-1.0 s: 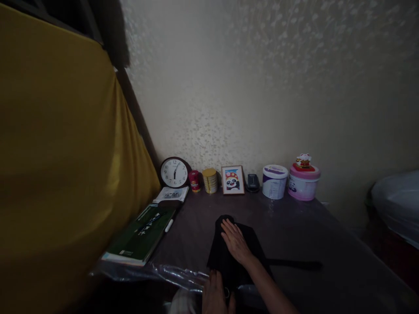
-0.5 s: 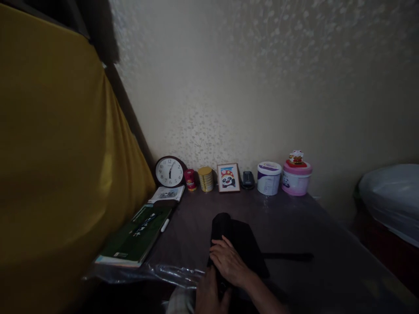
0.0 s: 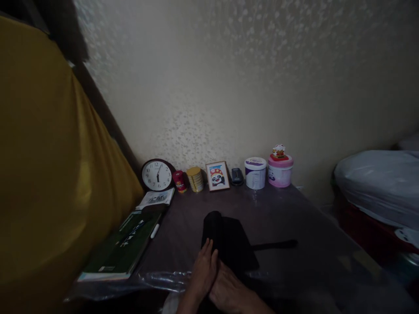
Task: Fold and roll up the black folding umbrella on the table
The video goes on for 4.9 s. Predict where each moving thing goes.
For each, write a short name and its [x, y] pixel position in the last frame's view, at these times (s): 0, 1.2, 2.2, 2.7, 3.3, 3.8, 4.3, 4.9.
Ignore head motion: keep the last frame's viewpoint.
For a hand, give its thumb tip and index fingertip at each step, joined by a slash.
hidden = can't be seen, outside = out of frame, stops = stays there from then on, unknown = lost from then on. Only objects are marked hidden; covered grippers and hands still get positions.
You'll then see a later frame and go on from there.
left hand: [217, 251]/[214, 241] [219, 261]/[210, 243] [215, 267]/[211, 250] [218, 277]/[207, 252] [215, 282]/[210, 256] [217, 281]/[208, 261] [213, 285]/[208, 267] [216, 262]/[211, 248]
right hand: [205, 290]/[197, 290] [240, 227]/[238, 227] [209, 224]/[210, 218] [209, 226]/[207, 221] [215, 221]/[210, 218] [209, 234]/[205, 230] [208, 264]/[201, 268] [226, 275]/[218, 279]

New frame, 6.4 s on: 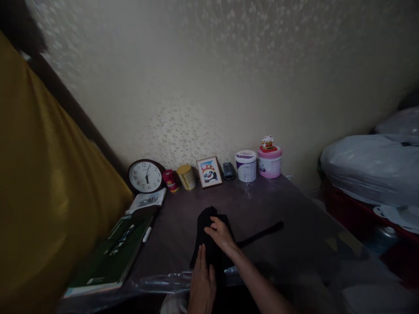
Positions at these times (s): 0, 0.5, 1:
left hand: [209, 263]/[203, 247] [211, 265]/[205, 255] [216, 270]/[204, 253]
right hand: [207, 228]/[209, 217] [201, 235]/[201, 223] [200, 240]/[195, 235]

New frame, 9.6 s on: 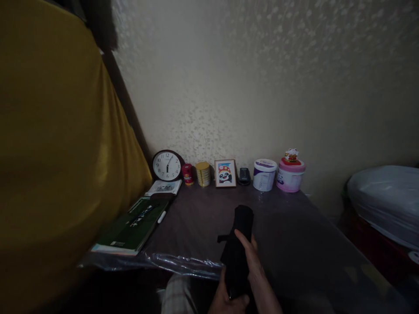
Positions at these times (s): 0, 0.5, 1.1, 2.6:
black folding umbrella: [238, 250] [237, 250] [236, 244] [228, 242]
left hand: [249, 294]/[227, 266] [241, 295]/[224, 258] [242, 266]/[221, 240] [223, 267]/[225, 244]
right hand: [238, 232]/[240, 227] [236, 230]/[240, 226] [234, 229]/[239, 225] [225, 231]/[224, 237]

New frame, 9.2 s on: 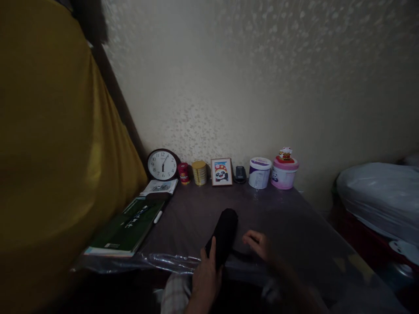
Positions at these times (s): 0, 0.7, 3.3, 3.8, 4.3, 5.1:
black folding umbrella: [221, 242] [223, 241] hidden hidden [222, 233] [236, 241]
left hand: [216, 266]/[213, 239] [207, 270]/[212, 240] unknown
right hand: [245, 237]/[246, 245] [250, 232]/[248, 236] unknown

